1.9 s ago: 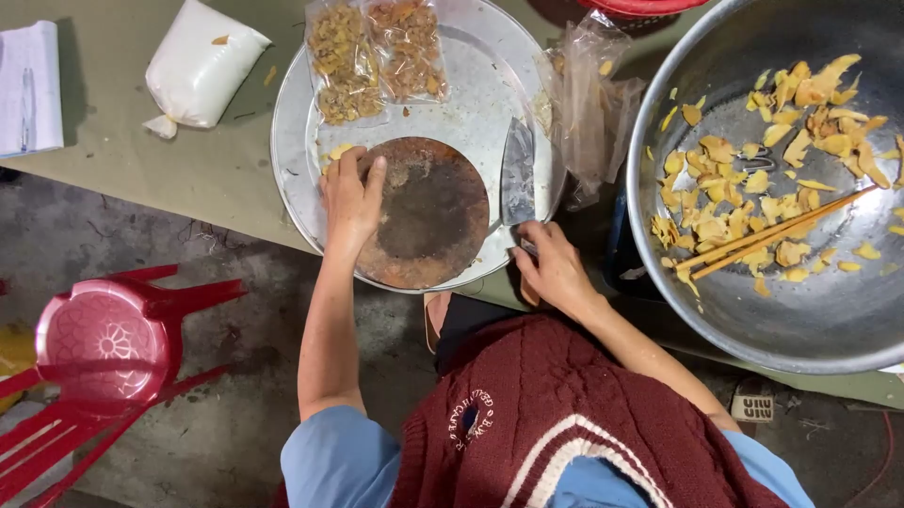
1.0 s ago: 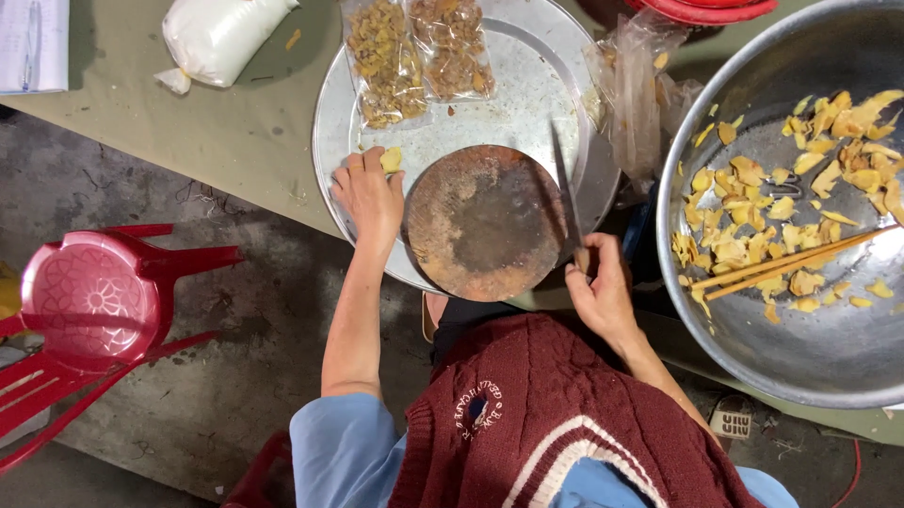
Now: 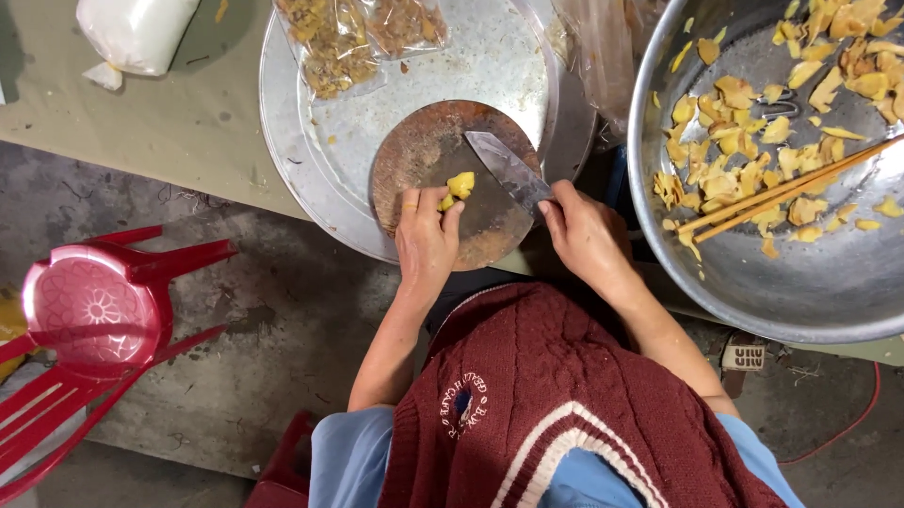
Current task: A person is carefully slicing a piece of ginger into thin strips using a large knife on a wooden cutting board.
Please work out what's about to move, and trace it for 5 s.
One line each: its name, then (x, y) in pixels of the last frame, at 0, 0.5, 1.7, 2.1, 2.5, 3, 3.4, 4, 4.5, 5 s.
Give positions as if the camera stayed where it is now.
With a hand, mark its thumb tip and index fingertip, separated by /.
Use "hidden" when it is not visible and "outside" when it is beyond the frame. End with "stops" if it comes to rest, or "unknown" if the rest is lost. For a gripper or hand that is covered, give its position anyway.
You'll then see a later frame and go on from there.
large kitchen knife: (520, 181) (504, 181) (513, 195) (513, 190) (518, 189) (547, 187) (551, 194) (530, 197) (533, 190) (518, 180)
piece of yellow ginger: (458, 188) (461, 191) (468, 166) (475, 171) (475, 169) (484, 172) (486, 180) (484, 188) (473, 179) (475, 191)
left hand: (460, 206)/(445, 193) (475, 216)/(451, 206) (465, 165)/(460, 152) (473, 169)/(460, 165) (472, 165)/(459, 160) (474, 179)/(475, 161) (478, 191)/(477, 171) (478, 182)/(474, 162) (482, 194)/(477, 158) (481, 214)/(458, 189)
right hand: (539, 209)/(545, 207) (529, 207)/(536, 205) (529, 222)/(529, 224) (527, 218)/(534, 221) (534, 214)/(536, 220) (558, 220)/(557, 227) (565, 231)/(564, 240) (549, 231)/(554, 236) (558, 218)/(554, 220) (532, 206)/(543, 211)

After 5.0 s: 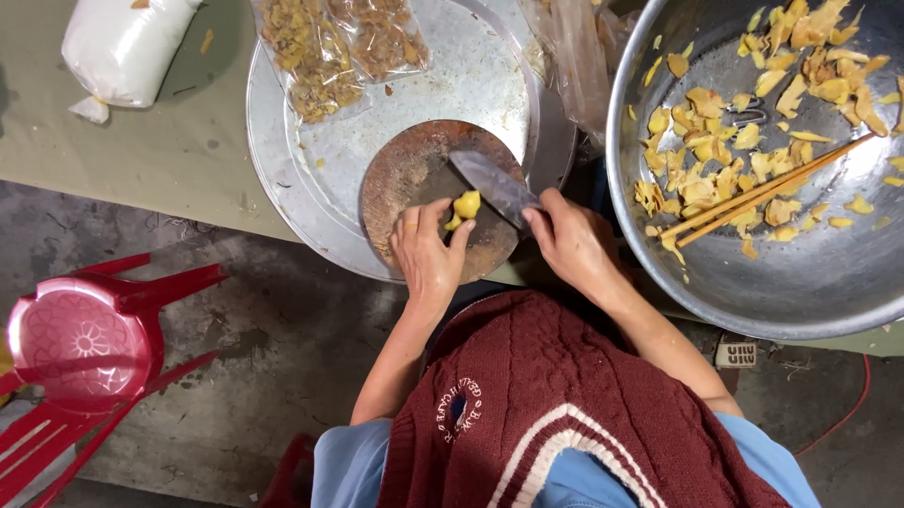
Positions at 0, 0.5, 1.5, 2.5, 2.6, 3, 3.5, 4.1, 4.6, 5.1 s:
large kitchen knife: (506, 195) (484, 211) (491, 179) (517, 211) (512, 206) (502, 206) (514, 209) (487, 211) (503, 199) (484, 212)
piece of yellow ginger: (465, 207) (448, 218) (456, 207) (463, 211) (463, 211) (461, 213) (462, 211) (450, 218) (452, 207) (438, 213)
left hand: (471, 229)/(448, 206) (461, 225)/(444, 213) (452, 223)/(439, 214) (461, 220)/(454, 212) (460, 219)/(454, 211) (459, 217)/(456, 211) (456, 222)/(452, 211) (461, 221)/(449, 209) (446, 218)/(441, 210) (444, 213)/(437, 208)
right hand: (521, 220)/(533, 223) (505, 229)/(516, 228) (509, 203)/(520, 201) (526, 229)/(537, 232) (526, 226)/(534, 232) (517, 231)/(530, 233) (528, 229)/(542, 232) (507, 231)/(520, 233) (521, 228)/(532, 232) (503, 230)/(516, 234)

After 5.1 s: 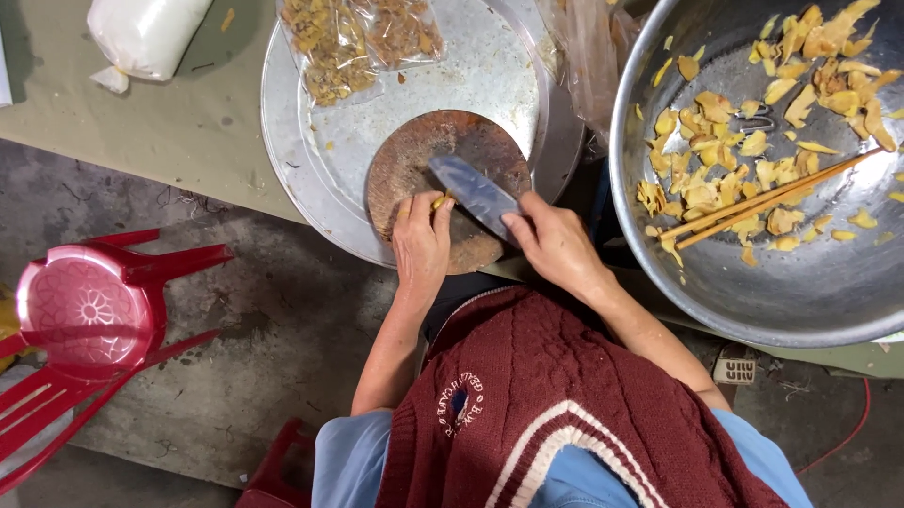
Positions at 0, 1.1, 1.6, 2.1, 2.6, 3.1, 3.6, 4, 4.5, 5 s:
large kitchen knife: (487, 202) (492, 193) (512, 202) (511, 197) (487, 190) (516, 168) (525, 165) (503, 182) (502, 214) (522, 207)
piece of yellow ginger: (442, 200) (448, 187) (442, 177) (457, 193) (455, 200) (458, 198) (462, 204) (463, 203) (463, 219) (475, 205)
left hand: (448, 200)/(441, 196) (443, 192)/(436, 196) (424, 181)/(422, 155) (460, 221)/(447, 175) (460, 210)/(446, 191) (457, 214)/(449, 192) (467, 218)/(458, 199) (470, 215)/(459, 191) (469, 218)/(468, 211) (471, 222)/(472, 212)
right hand: (505, 221)/(518, 226) (506, 222)/(516, 220) (525, 223)/(534, 224) (528, 225)/(539, 221) (505, 214)/(515, 213) (532, 202)/(535, 197) (505, 219)/(542, 183) (513, 225)/(523, 196) (517, 236)/(524, 234) (536, 224)/(543, 225)

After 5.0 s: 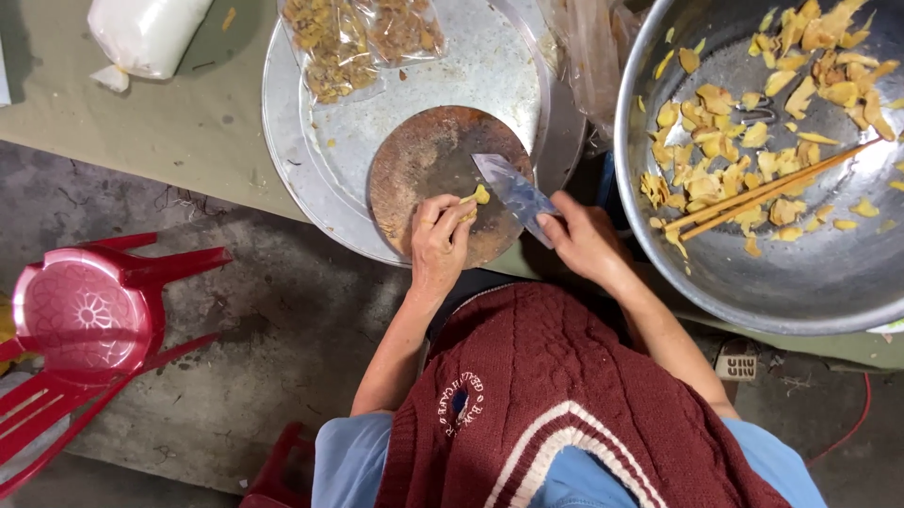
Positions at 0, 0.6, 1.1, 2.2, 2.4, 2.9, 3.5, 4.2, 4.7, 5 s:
large kitchen knife: (523, 200) (507, 200) (519, 193) (519, 189) (500, 213) (512, 199) (496, 204) (499, 205) (514, 209) (518, 209)
left hand: (472, 216)/(473, 206) (470, 213)/(474, 203) (467, 204)/(455, 186) stops
right hand: (538, 217)/(545, 219) (519, 218)/(527, 219) (534, 219)/(538, 220) (538, 224)/(545, 227) (520, 244)/(525, 244) (533, 236)/(535, 233) (517, 238)/(518, 239) (520, 230)/(524, 234) (535, 240)/(535, 238) (533, 231)/(532, 232)

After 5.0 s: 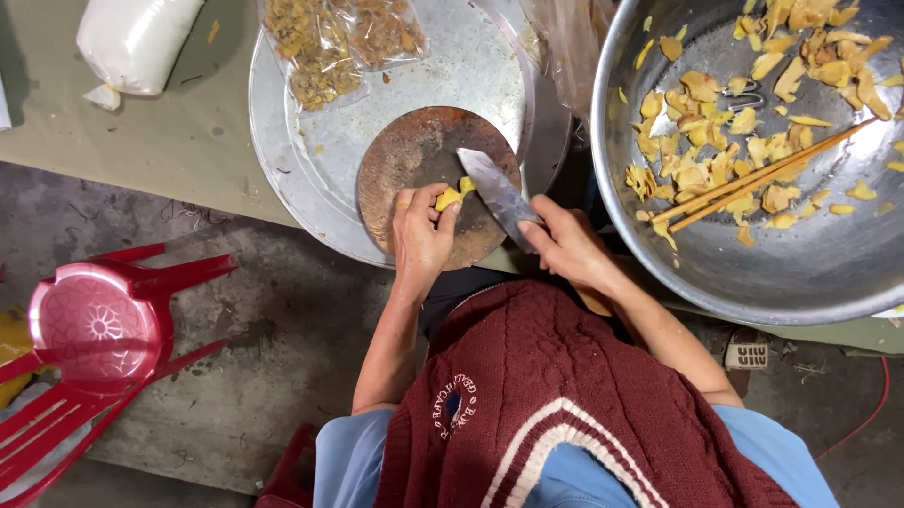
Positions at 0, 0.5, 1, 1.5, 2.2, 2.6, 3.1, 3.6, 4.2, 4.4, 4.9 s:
large kitchen knife: (507, 205) (509, 208) (513, 208) (499, 211) (491, 219) (491, 219) (511, 205) (505, 214) (499, 221) stops
right hand: (522, 226)/(522, 228) (523, 226)/(522, 229) (531, 228)/(531, 229) (522, 241)/(525, 239) (513, 239)/(517, 241) (516, 240)/(518, 239) (521, 224)/(524, 226) (524, 231)/(527, 230) (525, 252)/(531, 255) (526, 247)/(532, 250) (521, 250)/(525, 252)

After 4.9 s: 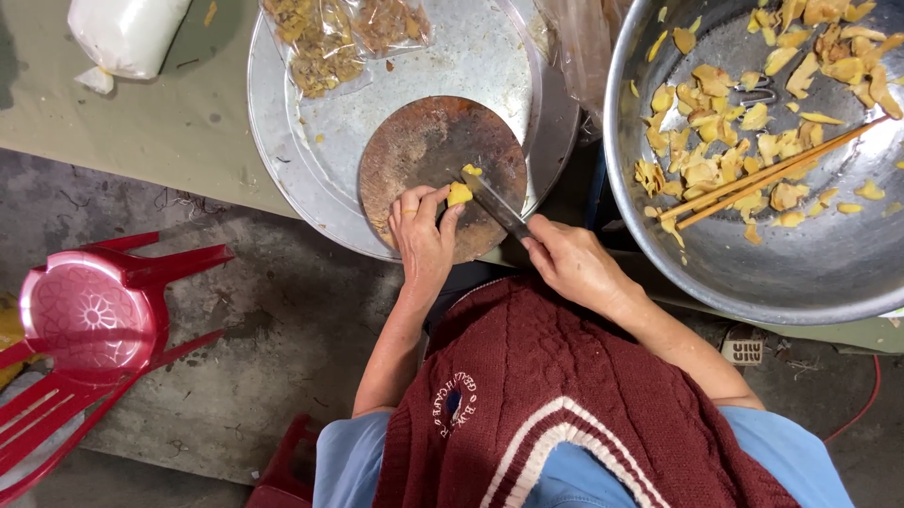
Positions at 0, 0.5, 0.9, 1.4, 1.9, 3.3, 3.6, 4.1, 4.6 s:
large kitchen knife: (503, 213) (500, 206) (511, 210) (529, 202) (511, 218) (500, 217) (515, 214) (508, 213) (516, 210)
left hand: (461, 205)/(449, 191) (463, 204)/(451, 191) (468, 206)/(447, 177) (449, 193)/(438, 173) (437, 211)/(440, 197) (460, 197)/(454, 199) (458, 200)/(452, 198) (461, 203)/(453, 191) (465, 203)/(462, 196)
right hand: (527, 246)/(530, 248) (526, 239)/(528, 236) (535, 243)/(537, 244) (538, 228)/(538, 229) (529, 242)/(528, 236) (518, 238)/(521, 237) (532, 240)/(533, 237) (524, 235)/(524, 235) (530, 230)/(527, 230)

